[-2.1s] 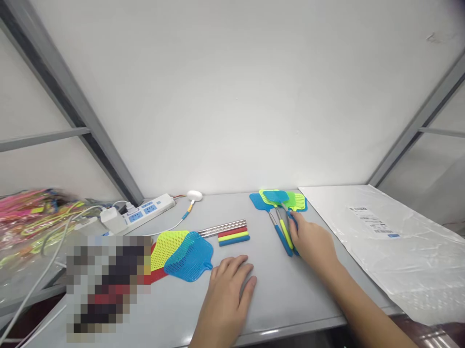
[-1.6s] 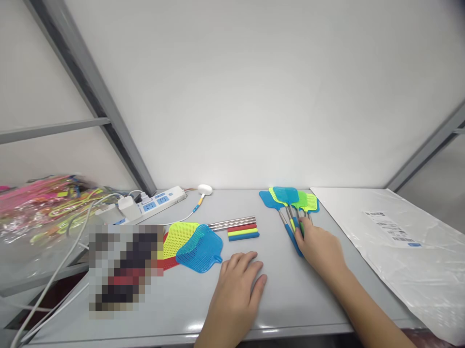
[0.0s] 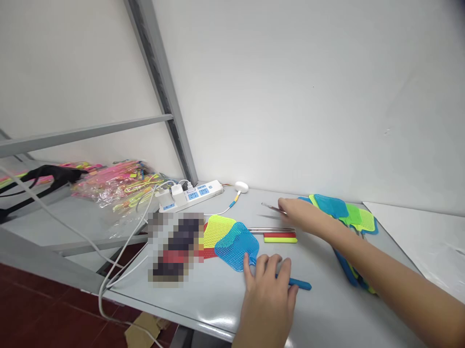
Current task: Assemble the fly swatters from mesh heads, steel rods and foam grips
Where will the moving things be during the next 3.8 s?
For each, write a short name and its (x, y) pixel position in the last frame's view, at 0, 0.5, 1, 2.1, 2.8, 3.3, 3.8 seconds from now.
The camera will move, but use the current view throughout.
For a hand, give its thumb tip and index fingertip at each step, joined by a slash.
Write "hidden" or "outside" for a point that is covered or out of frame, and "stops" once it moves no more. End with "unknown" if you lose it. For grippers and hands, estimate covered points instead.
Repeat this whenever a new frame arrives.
blue foam grip: (294, 282) (289, 276) (301, 285) (313, 283) hidden hidden hidden
telescopic steel rod: (278, 210) (304, 246) (319, 267) (384, 279) (313, 253) (318, 264) (324, 266)
left hand: (292, 284)/(293, 264) (284, 284)/(300, 264) (300, 289)/(293, 261) (314, 289)/(319, 286) (311, 296)/(320, 283) (310, 297)/(318, 293) (319, 300)/(328, 286)
right hand: (286, 211)/(283, 213) (312, 252)/(306, 244) (327, 278)/(320, 269) (376, 285)/(379, 279) (314, 241)/(319, 272) (317, 251)/(322, 278) (324, 264)/(324, 289)

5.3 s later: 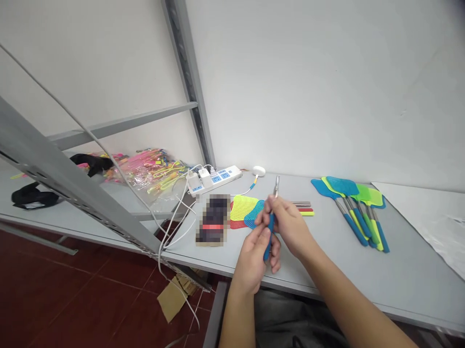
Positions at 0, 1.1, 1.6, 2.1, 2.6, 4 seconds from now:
blue mesh swatter head: (256, 215) (256, 215) (258, 214) (330, 215) (388, 224) (390, 224)
blue foam grip: (269, 237) (246, 244) hidden hidden hidden hidden
telescopic steel rod: (275, 197) (237, 210) (245, 209) (289, 223) (330, 240) (330, 245)
left hand: (269, 228)/(276, 234) (242, 222)/(250, 221) (246, 221)/(253, 224) (288, 233)/(290, 237) (321, 248)/(320, 252) (322, 251)/(324, 254)
right hand: (269, 194)/(265, 211) (246, 213)/(241, 212) (253, 225)/(263, 200) (331, 211)/(334, 205) (403, 227)/(391, 243) (389, 225)/(378, 231)

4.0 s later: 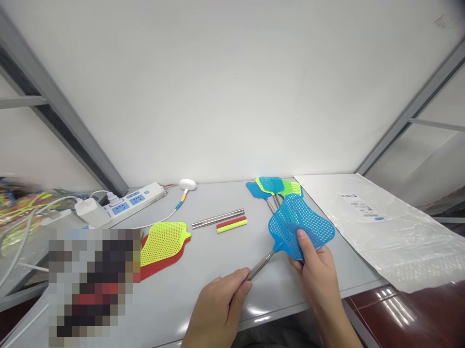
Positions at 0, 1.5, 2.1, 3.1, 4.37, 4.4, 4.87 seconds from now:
blue mesh swatter head: (300, 228) (409, 301) outside hidden hidden hidden hidden
blue foam grip: hidden hidden hidden outside hidden hidden (148, 344)
telescopic steel rod: (258, 268) (306, 311) (333, 340) outside (355, 286) (354, 286) (395, 305)
left hand: (248, 283)/(254, 280) (306, 332)/outside outside outside (213, 322)/(204, 334) (215, 319)/(205, 334) (284, 315)/(261, 330)
right hand: (299, 231)/(295, 237) (324, 299)/(311, 316) (353, 331)/outside (338, 342)/outside (446, 250)/(453, 283) (439, 249)/(442, 280) (321, 274)/(328, 316)

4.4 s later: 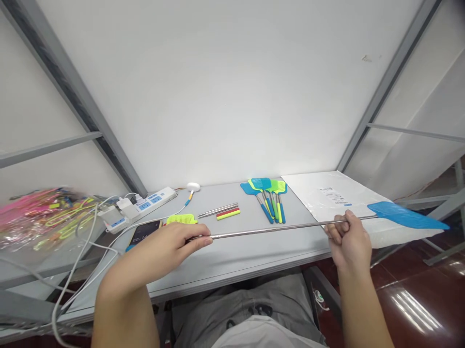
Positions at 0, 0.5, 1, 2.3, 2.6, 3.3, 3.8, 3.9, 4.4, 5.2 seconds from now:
blue mesh swatter head: (407, 216) (407, 229) (463, 239) (419, 223) (418, 223) (426, 240) (392, 236) (376, 230) (360, 237) (328, 247)
blue foam grip: hidden (179, 253) (195, 251) hidden hidden (188, 254) (185, 251) (174, 251) (157, 246) (209, 272)
telescopic steel rod: (287, 228) (309, 237) (342, 248) (287, 229) (293, 232) (320, 246) (299, 243) (288, 240) (273, 240) (281, 257)
left hand: (210, 238)/(206, 252) (249, 246)/(238, 256) (260, 252)/(247, 259) unknown
right hand: (345, 209)/(348, 228) (275, 228)/(280, 253) (269, 234)/(279, 257) (315, 214)/(323, 234) (311, 217)/(319, 240) (281, 235)/(285, 257) (301, 226)/(295, 249) (318, 220)/(308, 243) (336, 225)/(312, 211) (289, 241)/(267, 226)

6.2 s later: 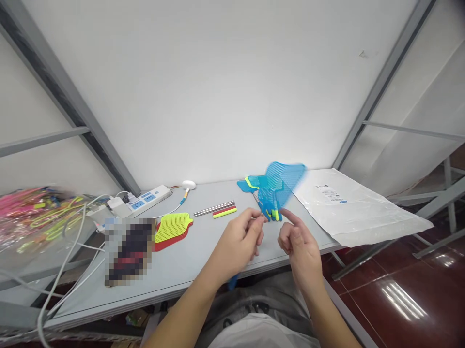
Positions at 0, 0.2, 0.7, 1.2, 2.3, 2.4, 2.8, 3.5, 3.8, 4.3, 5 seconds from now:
blue mesh swatter head: (283, 182) (229, 177) (273, 177) (265, 180) stops
blue foam grip: (233, 280) (254, 242) (284, 206) (273, 201) hidden hidden hidden hidden hidden hidden hidden
telescopic steel rod: (256, 218) (246, 217) (279, 194) (268, 192) hidden hidden hidden hidden hidden hidden hidden
neon yellow foam grip: (225, 213) (225, 213) (225, 213) (225, 213) (225, 213) (225, 213) (225, 222) (212, 237) (216, 239) (221, 235) (217, 235)
telescopic steel rod: (214, 207) (214, 207) (214, 207) (214, 207) (214, 207) (211, 211) (221, 183) (228, 190) (219, 194) (221, 198) (226, 198)
left hand: (263, 217)/(267, 225) (243, 204)/(250, 208) (229, 227)/(234, 221) (207, 233)/(210, 227) (211, 239)/(215, 231) (216, 239)/(217, 228) (225, 236)/(225, 224) (214, 232)/(216, 236) (218, 234)/(222, 235) (219, 236)/(225, 232) (214, 236)/(222, 237)
right hand: (286, 227)/(278, 227) (254, 243)/(255, 227) (282, 205)/(282, 198) (271, 199)/(272, 196) (214, 207)/(213, 209) (213, 208)/(213, 211) (223, 187)/(223, 187) (221, 182)/(219, 194) (210, 188)/(213, 208) (207, 195)/(216, 214) (220, 188)/(219, 205)

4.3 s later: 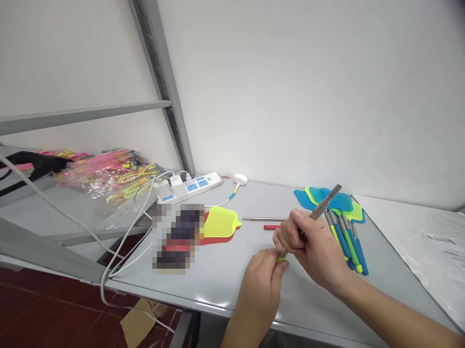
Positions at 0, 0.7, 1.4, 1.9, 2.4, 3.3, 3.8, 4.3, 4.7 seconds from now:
neon yellow mesh swatter head: (221, 221) (221, 221) (221, 221) (221, 221) (221, 221) (211, 223) (221, 217) (292, 245) (379, 279)
neon yellow foam grip: (280, 260) (278, 260) (276, 275) (265, 291) (260, 293) (217, 254) (235, 255) (268, 275) (283, 285)
telescopic steel rod: (310, 220) (316, 222) (308, 249) (304, 271) (297, 265) (218, 228) (244, 233) (287, 258) (307, 280)
left hand: (280, 262)/(288, 260) (278, 263)/(285, 267) (288, 274)/(294, 269) (223, 246)/(238, 251) (204, 257)/(235, 261) (224, 246)/(232, 248) (237, 251)/(245, 249) (278, 270)/(283, 281) (301, 292)/(303, 283)
right hand: (292, 210)/(301, 244) (311, 204)/(308, 232) (322, 207)/(308, 217) (350, 230)/(318, 254) (314, 229)/(295, 260) (210, 223)/(221, 198) (214, 216)/(221, 199) unknown

